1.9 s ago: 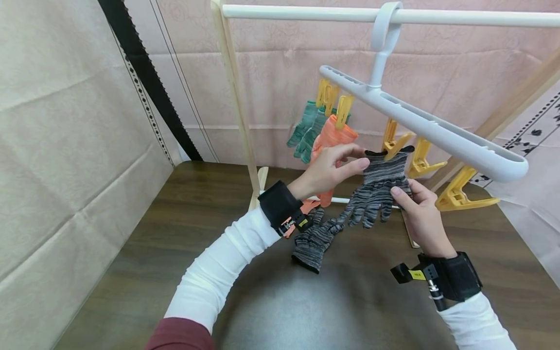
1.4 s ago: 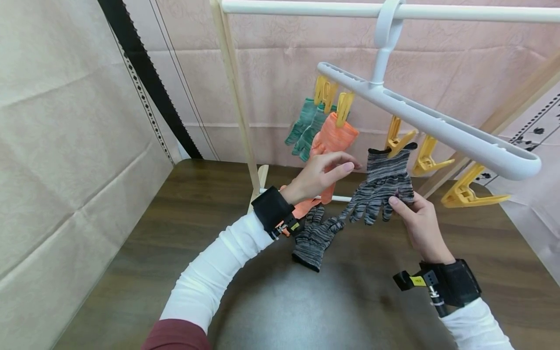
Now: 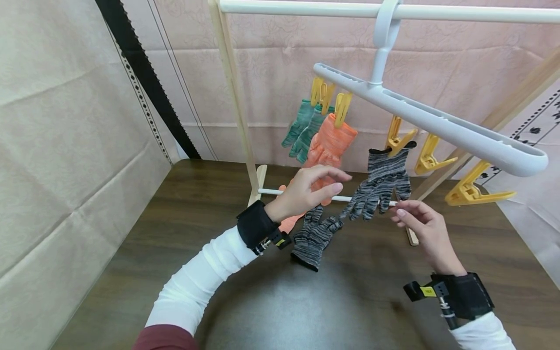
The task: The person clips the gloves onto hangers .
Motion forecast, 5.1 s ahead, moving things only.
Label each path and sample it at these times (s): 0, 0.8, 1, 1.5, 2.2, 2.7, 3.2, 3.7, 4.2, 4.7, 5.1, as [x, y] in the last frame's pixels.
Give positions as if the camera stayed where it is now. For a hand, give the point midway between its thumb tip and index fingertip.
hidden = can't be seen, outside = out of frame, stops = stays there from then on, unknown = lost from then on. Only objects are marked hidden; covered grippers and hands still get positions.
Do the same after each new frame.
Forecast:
left hand: [341, 183] [324, 222] [321, 232] [318, 243] [313, 250] [312, 252] [311, 252] [310, 253] [306, 255] stops
right hand: [396, 208] [432, 190] [437, 189] [452, 190] [450, 192] [440, 187] [433, 177] [426, 166] [424, 158] stops

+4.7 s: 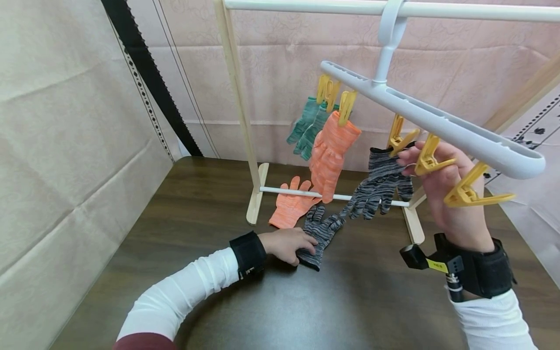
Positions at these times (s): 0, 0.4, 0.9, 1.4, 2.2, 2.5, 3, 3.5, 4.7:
black and gray striped glove: [382, 180] [383, 180] [380, 180] [379, 181] [373, 178] [370, 175] [372, 173] [373, 166] [372, 160]
black and gray striped glove: [320, 234] [322, 234] [323, 232] [324, 232] [329, 231] [331, 231] [346, 217] [370, 205] [380, 199]
left hand: [305, 258] [306, 257] [310, 256] [316, 252] [328, 233] [333, 223] [346, 210] [368, 197] [381, 182]
right hand: [423, 156] [424, 156] [417, 157] [421, 156] [405, 155] [404, 155] [404, 160] [402, 167] [397, 160]

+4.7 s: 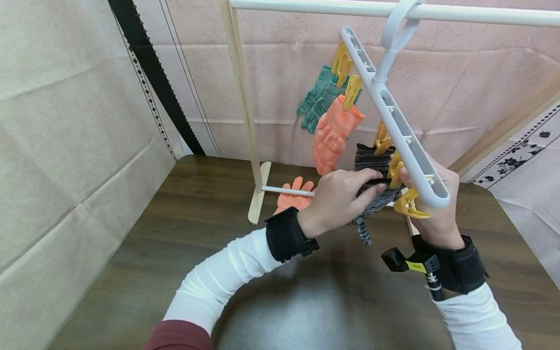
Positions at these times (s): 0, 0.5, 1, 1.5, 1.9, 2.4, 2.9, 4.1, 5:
left hand: [381, 183] [382, 182] [378, 183] [372, 188] [370, 192] [365, 193] [359, 193] [350, 199] [319, 205]
right hand: [396, 161] [396, 161] [395, 162] [400, 163] [410, 165] [433, 168] [447, 180] [454, 194] [447, 194]

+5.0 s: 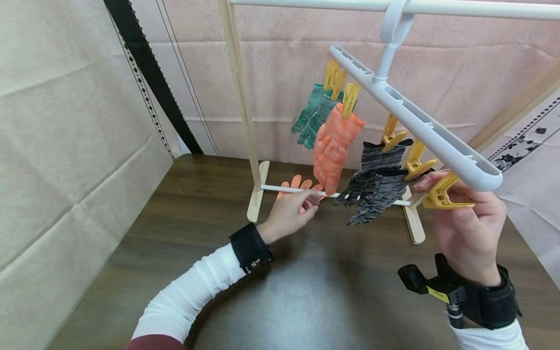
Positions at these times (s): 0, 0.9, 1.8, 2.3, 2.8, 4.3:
orange knit glove: [297, 193] [297, 193] [300, 202] [300, 202] hidden [322, 225]
left hand: [317, 203] [290, 211] [279, 226] [276, 228] unknown

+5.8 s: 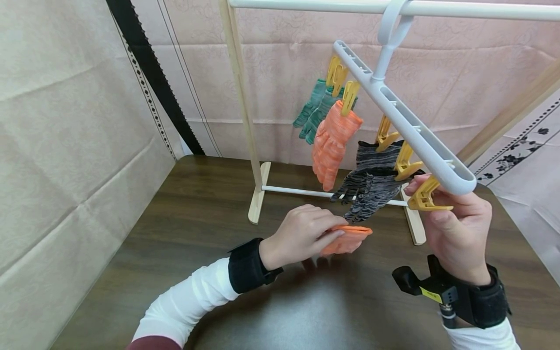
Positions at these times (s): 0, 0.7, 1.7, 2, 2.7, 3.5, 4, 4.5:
black and gray striped glove: [370, 165] [370, 162] [370, 160] [369, 160] [370, 160] [371, 161] [379, 166] [380, 170]
black and gray striped glove: [374, 192] [373, 190] [374, 185] [374, 185] [374, 183] [378, 184] [391, 193] [398, 190]
orange knit glove: [346, 240] [367, 234] [385, 224] [387, 223] [392, 221] [396, 224] [410, 228] [425, 226]
left hand: [344, 230] [365, 223] [379, 213] [380, 212] [388, 209] [387, 214] [353, 206] [317, 187]
right hand: [425, 189] [421, 190] [415, 188] [415, 187] [414, 187] [413, 191] [432, 195] [456, 193]

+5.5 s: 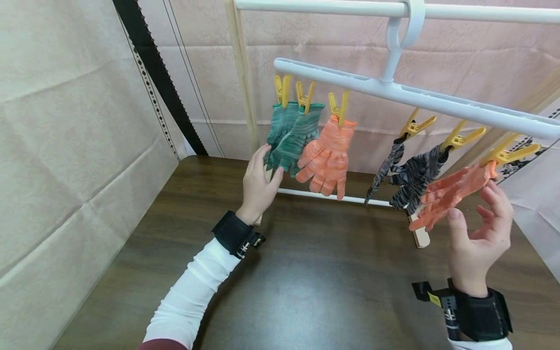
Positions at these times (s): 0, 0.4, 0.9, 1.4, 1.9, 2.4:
orange knit glove: [447, 193] [446, 189] [447, 185] stops
left hand: [273, 156] [272, 158] [271, 159] [269, 161] [268, 162] [265, 164]
right hand: [466, 195] [455, 191] [452, 184] [450, 185] [455, 188] [474, 195]

